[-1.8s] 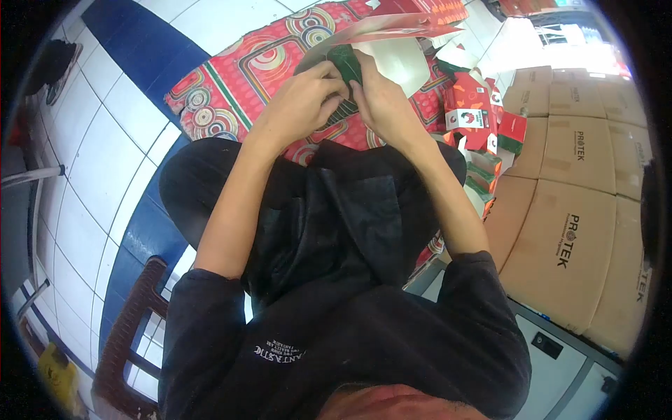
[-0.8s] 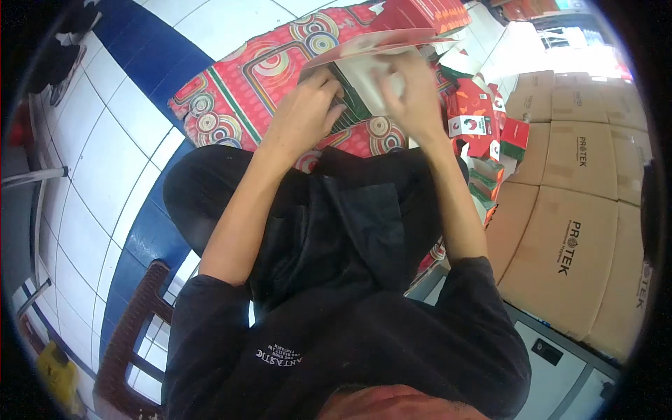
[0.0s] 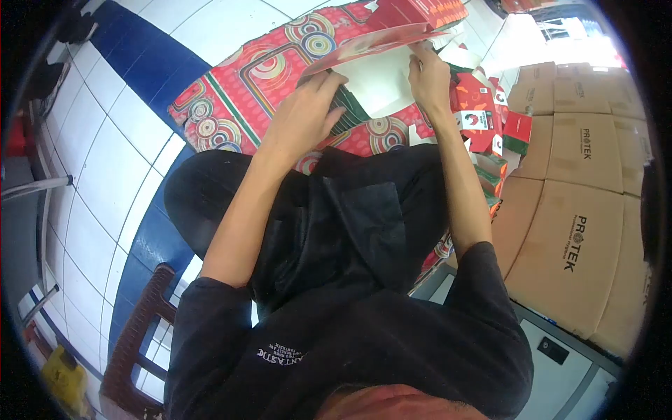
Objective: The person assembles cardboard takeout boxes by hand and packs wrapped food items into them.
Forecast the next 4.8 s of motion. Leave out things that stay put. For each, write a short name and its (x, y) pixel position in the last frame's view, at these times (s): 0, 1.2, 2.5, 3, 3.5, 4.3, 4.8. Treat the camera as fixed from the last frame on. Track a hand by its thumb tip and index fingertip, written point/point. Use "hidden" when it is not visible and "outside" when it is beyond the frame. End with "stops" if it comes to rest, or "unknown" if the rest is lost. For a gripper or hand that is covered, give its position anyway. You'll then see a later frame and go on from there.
stack of nested red takeout boxes: (370, 78) (388, 49) outside (449, 23) hidden hidden hidden
left hand: (343, 109)/(346, 80) (313, 80)/(285, 54) (364, 101)/(336, 54) (387, 96)/(385, 111) (502, 226)/(489, 220) (454, 303)/(453, 255) (342, 196)/(358, 119)
right hand: (415, 57)/(408, 41) (393, 92)/(404, 57) (465, 2)/(454, 12) (380, 70)/(375, 68) (324, 109)/(324, 93) (320, 111)/(320, 96) (318, 113)/(317, 99)

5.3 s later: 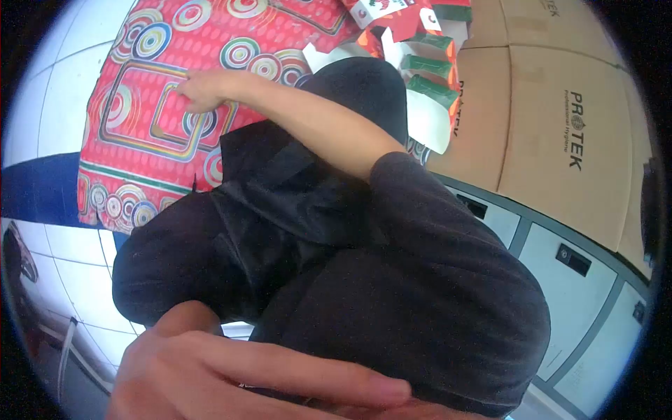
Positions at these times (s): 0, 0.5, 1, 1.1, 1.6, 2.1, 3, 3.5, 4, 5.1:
left hand: outside/(318, 395) outside unknown

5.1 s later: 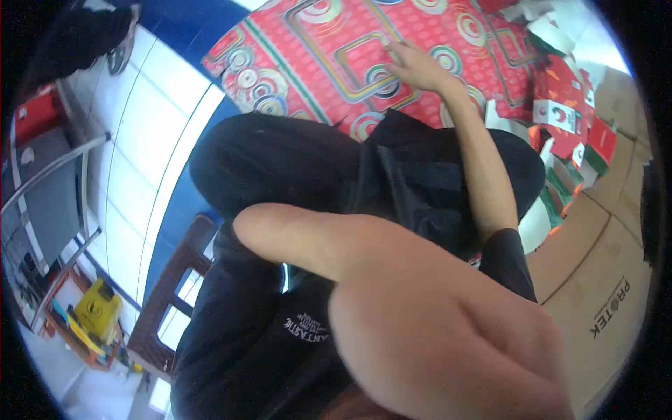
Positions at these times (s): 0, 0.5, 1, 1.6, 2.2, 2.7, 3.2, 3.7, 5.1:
left hand: (529, 419)/outside outside outside outside outside outside outside outside outside
right hand: (385, 71)/(383, 52) (386, 67)/(386, 48) (387, 66)/(386, 47) (386, 67)/(386, 48) (387, 67)/(386, 48) (388, 67)/(385, 47) (389, 65)/(385, 48) (388, 67)/(383, 46) (568, 99)/(579, 114)

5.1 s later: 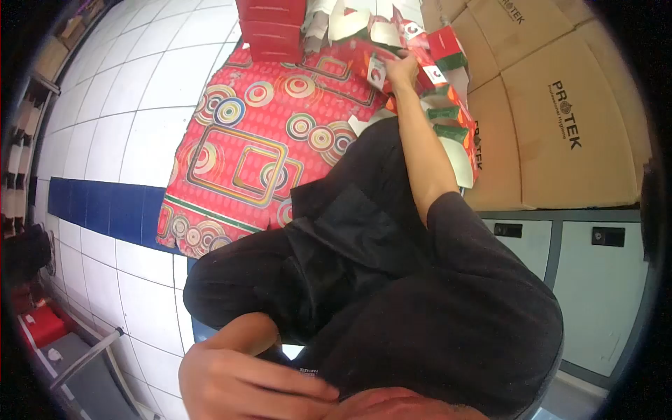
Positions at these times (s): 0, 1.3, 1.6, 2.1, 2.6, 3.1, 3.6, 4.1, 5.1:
red and green takeout box: (374, 67) (274, 147) stops
red and green takeout box: hidden (408, 78) (408, 78) (408, 78) (408, 78) (408, 78) (408, 78) (386, 56) (350, 86)
left hand: outside (375, 415)/(340, 408) outside outside outside outside outside (296, 224)/(293, 268) (248, 182)/(241, 177)
right hand: (382, 56)/(402, 54) (297, 122)/(294, 117) (297, 125)/(295, 121) (298, 124)/(294, 119) (297, 126)/(293, 121) (298, 129)/(292, 123) (319, 94)/(318, 85) (359, 54)/(370, 44) (298, 117)/(298, 113)

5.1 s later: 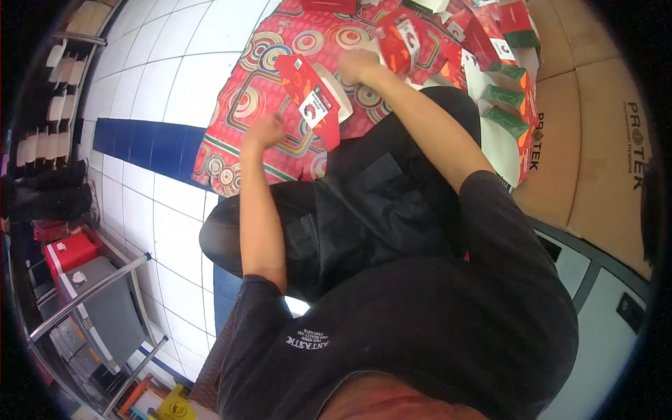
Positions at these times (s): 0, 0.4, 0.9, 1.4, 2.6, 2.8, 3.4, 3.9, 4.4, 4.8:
red and green takeout box: (313, 99) (309, 48) (261, 61) (188, 87) (230, 75) (229, 77) (219, 79) (228, 77) (222, 80) (233, 80)
red and green takeout box: (400, 42) (400, 42) (330, 101) (306, 70) (266, 34) (266, 36) (265, 34) (262, 43) (261, 39) (262, 49)
left hand: (284, 130)/(279, 125) (304, 106)/(286, 75) (299, 87)/(194, 72) (192, 89)/(144, 115) (249, 108)/(198, 67) (265, 101)/(197, 66) (261, 94)/(189, 72) (268, 98)/(195, 65) (264, 99)/(194, 68) (272, 103)/(204, 66)
right hand: (343, 70)/(345, 66) (325, 47)/(336, 47) (288, 54)/(286, 68) (317, 12)/(300, 10) (271, 56)/(259, 64) (271, 55)/(262, 64) (270, 58)/(263, 61) (271, 79)/(271, 79) (269, 69)/(261, 70) (270, 80)/(267, 86)

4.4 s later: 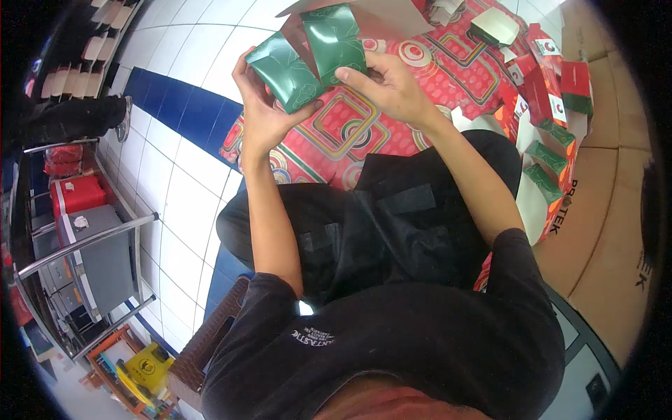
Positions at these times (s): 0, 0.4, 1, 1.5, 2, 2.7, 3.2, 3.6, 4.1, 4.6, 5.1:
red and green takeout box: (286, 71) (296, 75) (305, 75) (285, 73) (286, 74) (294, 73) (309, 72) (333, 83) (329, 80) (321, 82) (313, 87)
red and green takeout box: (340, 40) (336, 51) (342, 55) (325, 53) (323, 52) (330, 57) (341, 52) (360, 64) (354, 68) (340, 68) (326, 69)
red and green takeout box: (494, 28) (494, 28) (494, 28) (494, 28) (494, 28) (494, 28) (494, 28) (494, 28) (494, 28) (494, 28) (466, 21)
left hand: (324, 103)/(255, 49) (331, 109)/(266, 49) (338, 110)/(275, 48) (329, 106)/(262, 54) (332, 107)/(265, 53) (334, 112)/(274, 59) (342, 104)/(273, 49) (352, 117)/(305, 52) (348, 112)/(298, 57) (335, 116)/(290, 62) (327, 120)/(278, 86)
right hand: (340, 75)/(329, 71) (336, 86)/(329, 90) (359, 56)/(340, 58) (367, 55)/(369, 32) (371, 45)/(367, 43) (365, 49)/(367, 43) (374, 41)/(373, 46) (351, 54)/(338, 47) (410, 34)/(419, 35) (485, 44)/(491, 34) (468, 25)/(466, 15)

